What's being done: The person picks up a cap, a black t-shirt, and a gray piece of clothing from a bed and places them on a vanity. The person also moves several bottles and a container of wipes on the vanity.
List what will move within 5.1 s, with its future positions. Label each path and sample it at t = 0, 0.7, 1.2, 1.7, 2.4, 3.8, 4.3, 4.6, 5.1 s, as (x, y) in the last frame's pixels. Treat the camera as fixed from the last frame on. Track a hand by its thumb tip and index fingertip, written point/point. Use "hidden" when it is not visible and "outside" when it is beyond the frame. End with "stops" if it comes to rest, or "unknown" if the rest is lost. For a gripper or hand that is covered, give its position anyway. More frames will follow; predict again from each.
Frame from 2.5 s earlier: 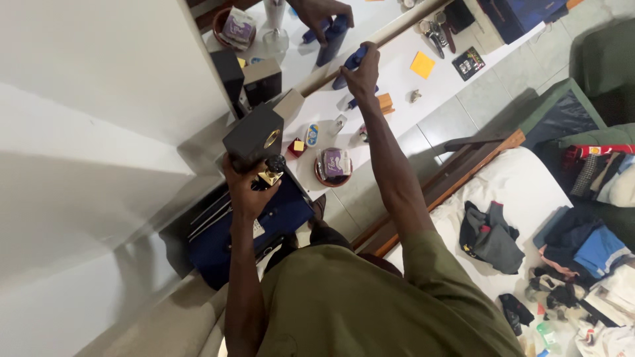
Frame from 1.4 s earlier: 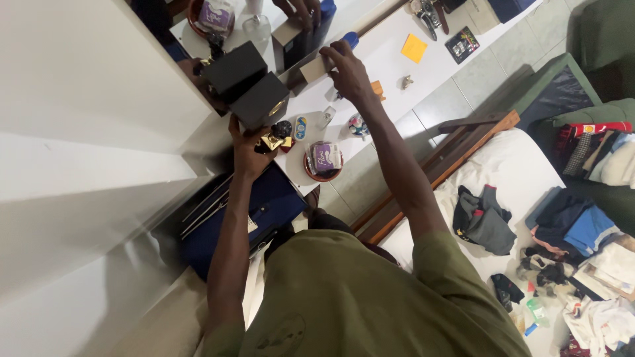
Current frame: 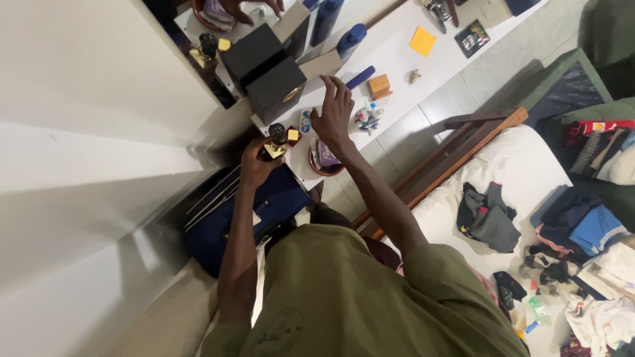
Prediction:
black box with gold emblem: (277, 91) (277, 91) (277, 91) (277, 91) (267, 95) (262, 116) stops
tall gray box: (321, 66) (321, 66) (321, 66) (321, 66) (304, 64) (300, 90) stops
gold perfume bottle with black cap: (276, 144) (260, 129) (272, 131) (270, 140) stops
red perfume bottle with square gold cap: (293, 137) (286, 130) (285, 140) (284, 150) (284, 150) (279, 157) (289, 161) stops
left hand: (283, 161)/(273, 140) (274, 141)/(266, 131) (277, 134)/(274, 124) (258, 143)/(249, 128) (261, 136)/(244, 114) (286, 165)/(274, 150) (314, 172)/(308, 172) (324, 142)/(310, 122) (318, 135)/(311, 124)
right hand: (318, 113)/(324, 77) (289, 146)/(281, 122) (285, 155)/(285, 119) (302, 74)/(327, 65) (306, 65)/(322, 64) (291, 143)/(281, 133) (323, 153)/(338, 159) (327, 168)/(334, 159) (317, 174)/(328, 162)

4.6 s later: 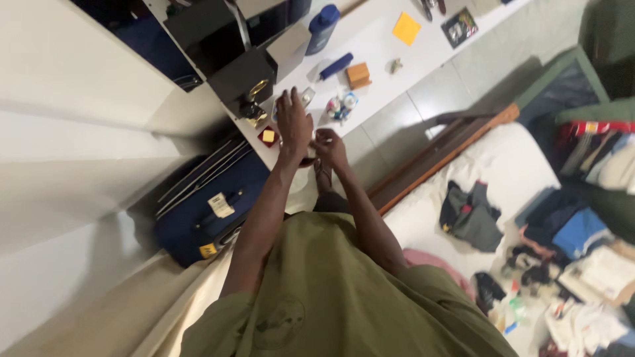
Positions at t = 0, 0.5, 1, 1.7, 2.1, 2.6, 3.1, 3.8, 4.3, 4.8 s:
cup of toothbrushes and tubes: (339, 107) (339, 107) (339, 107) (339, 107) (339, 107) (339, 107) (295, 150) (284, 95) (288, 96) (291, 105)
left hand: (307, 112)/(293, 88) (303, 104)/(296, 90) (282, 111)/(272, 91) (279, 84)/(279, 78) (271, 97)/(264, 77) (273, 122)/(270, 108) (278, 124)/(273, 116) (265, 91)/(266, 76) (267, 96)/(262, 82) (305, 120)/(302, 110)
right hand: (310, 142)/(319, 133) (299, 147)/(312, 135) (302, 144)/(314, 135) (301, 132)/(327, 118) (301, 130)/(326, 109) (307, 131)/(317, 115) (301, 126)/(320, 95) (290, 94)/(299, 67) (287, 96)/(294, 67) (319, 93)/(323, 84)

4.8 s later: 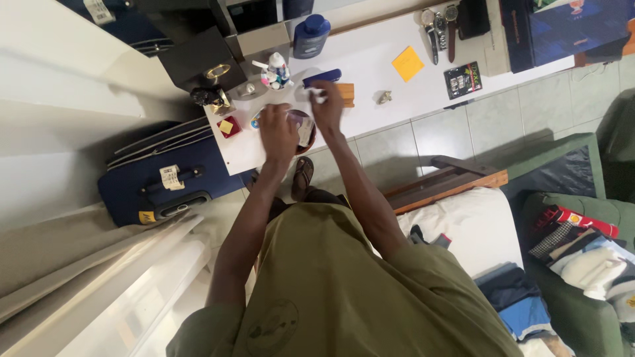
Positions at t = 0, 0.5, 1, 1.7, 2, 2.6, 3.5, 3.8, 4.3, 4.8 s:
brown bowl with purple wipes packet: (301, 131) (301, 131) (301, 131) (271, 111) (264, 81) (283, 37) hidden hidden hidden hidden
slim dark blue spray bottle: (322, 77) (316, 80) (327, 51) (327, 51) (327, 51) (327, 51) hidden hidden hidden hidden
small wooden block holder: (344, 95) (353, 85) (353, 75) (348, 63) (348, 63) (348, 63) hidden hidden hidden hidden
small light blue case: (320, 109) (320, 109) (320, 109) (309, 94) (318, 81) (332, 59) hidden hidden hidden hidden
left hand: (291, 118)/(288, 107) (307, 100)/(303, 76) (291, 102)/(302, 85) (259, 128)/(252, 126) (261, 108)/(249, 99) (324, 168)/(323, 167) outside outside outside outside
right hand: (309, 92)/(313, 82) (341, 94)/(340, 86) (333, 95)/(344, 80) (305, 101)/(313, 91) (285, 101)/(289, 89) (340, 173)/(345, 167) outside outside outside outside

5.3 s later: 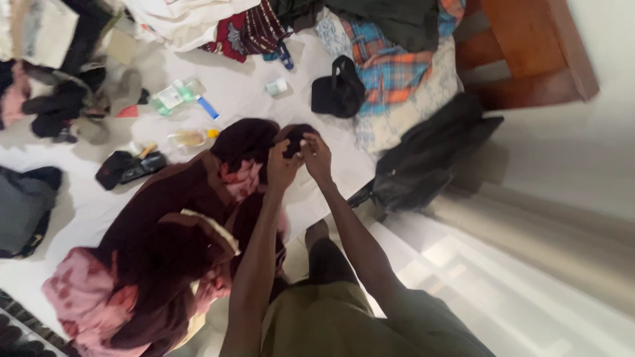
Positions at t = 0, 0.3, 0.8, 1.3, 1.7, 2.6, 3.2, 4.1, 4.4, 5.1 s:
small white-lidded jar: (277, 87) (277, 87) (289, 85) (266, 94) (244, 102) (230, 113) (206, 245) outside outside outside
dark blue roll-on deodorant: (285, 57) (285, 57) (319, 59) (278, 105) (274, 114) (293, 125) (252, 190) (200, 300) (155, 322) (58, 320)
clear bottle with yellow cap: (192, 138) (192, 138) (192, 138) (192, 138) (264, 97) (274, 107) (222, 207) outside outside outside
green mouthwash bottle: (175, 96) (175, 96) (175, 96) (175, 96) (175, 96) (242, 109) (216, 221) outside outside outside
left hand: (295, 152)/(284, 141) (306, 96)/(297, 72) (293, 87)/(288, 73) (217, 113)/(215, 93) (254, 104)/(247, 87) (245, 108)/(236, 101) (216, 248)/(204, 232) outside outside outside
right hand: (303, 141)/(304, 135) (304, 77)/(311, 62) (313, 61)/(320, 51) (272, 84)/(273, 83) (251, 93)/(255, 95) (275, 109)/(275, 101) (232, 217)/(219, 202) (191, 345)/(174, 333) outside (53, 356)/(36, 348)

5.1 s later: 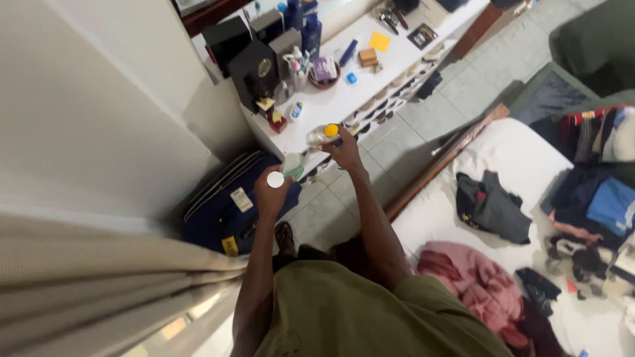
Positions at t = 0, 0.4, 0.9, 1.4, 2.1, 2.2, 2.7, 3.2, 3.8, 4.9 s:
oval blue and white container: (296, 111) (296, 111) (296, 111) (296, 111) (301, 105) (305, 103) (302, 95) stops
small white-lidded jar: (275, 179) (288, 140) (291, 128) (277, 135) (274, 124) (274, 123) (273, 122) (273, 118) (268, 115) (288, 103)
dark blue roll-on deodorant: (336, 143) hidden hidden hidden hidden hidden hidden (304, 111) (290, 112) (301, 91)
clear bottle with yellow cap: (323, 135) (304, 88) (286, 77) (290, 86) (280, 76) stops
green mouthwash bottle: (293, 167) (307, 139) (305, 127) (288, 132) (286, 121) (286, 121) (284, 117) (279, 109) stops
left hand: (291, 177)/(284, 169) (305, 155)/(299, 147) (307, 144)/(298, 138) (291, 145)/(282, 140) (288, 135)/(280, 128) (286, 134)/(278, 128) (287, 128)/(275, 133) (287, 133)/(268, 127) (280, 133)/(265, 131) (294, 163)/(291, 166)
right hand: (319, 145)/(326, 132) (301, 109)/(304, 89) (292, 107)/(291, 87) (297, 115)/(293, 94) (304, 126)/(301, 112) (308, 124)/(308, 111) (290, 131)/(296, 119) (302, 130)/(306, 112) (289, 133)/(294, 119) (297, 153)/(302, 143)

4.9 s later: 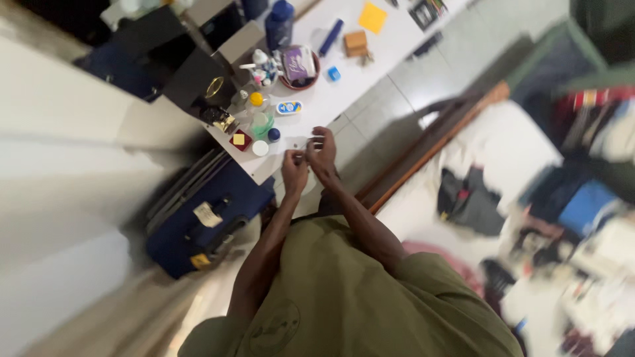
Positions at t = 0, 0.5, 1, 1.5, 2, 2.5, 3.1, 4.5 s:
small bright blue tube with white cap: hidden (537, 302) (537, 302) (537, 302) (537, 302) (537, 302) (527, 315) (540, 308)
black cosmetic tube: hidden hidden hidden (518, 261) (518, 261) (518, 261) (518, 261) (531, 293)
left hand: (305, 153)/(302, 155) (382, 209)/(378, 206) (403, 319)/(397, 312) outside outside (556, 349)/(565, 347) (540, 297)/(548, 299) (553, 316)/(570, 308)
right hand: (309, 142)/(314, 131) (395, 206)/(401, 207) (406, 329)/(406, 330) outside outside outside (542, 327)/(547, 328) (556, 320)/(556, 317)

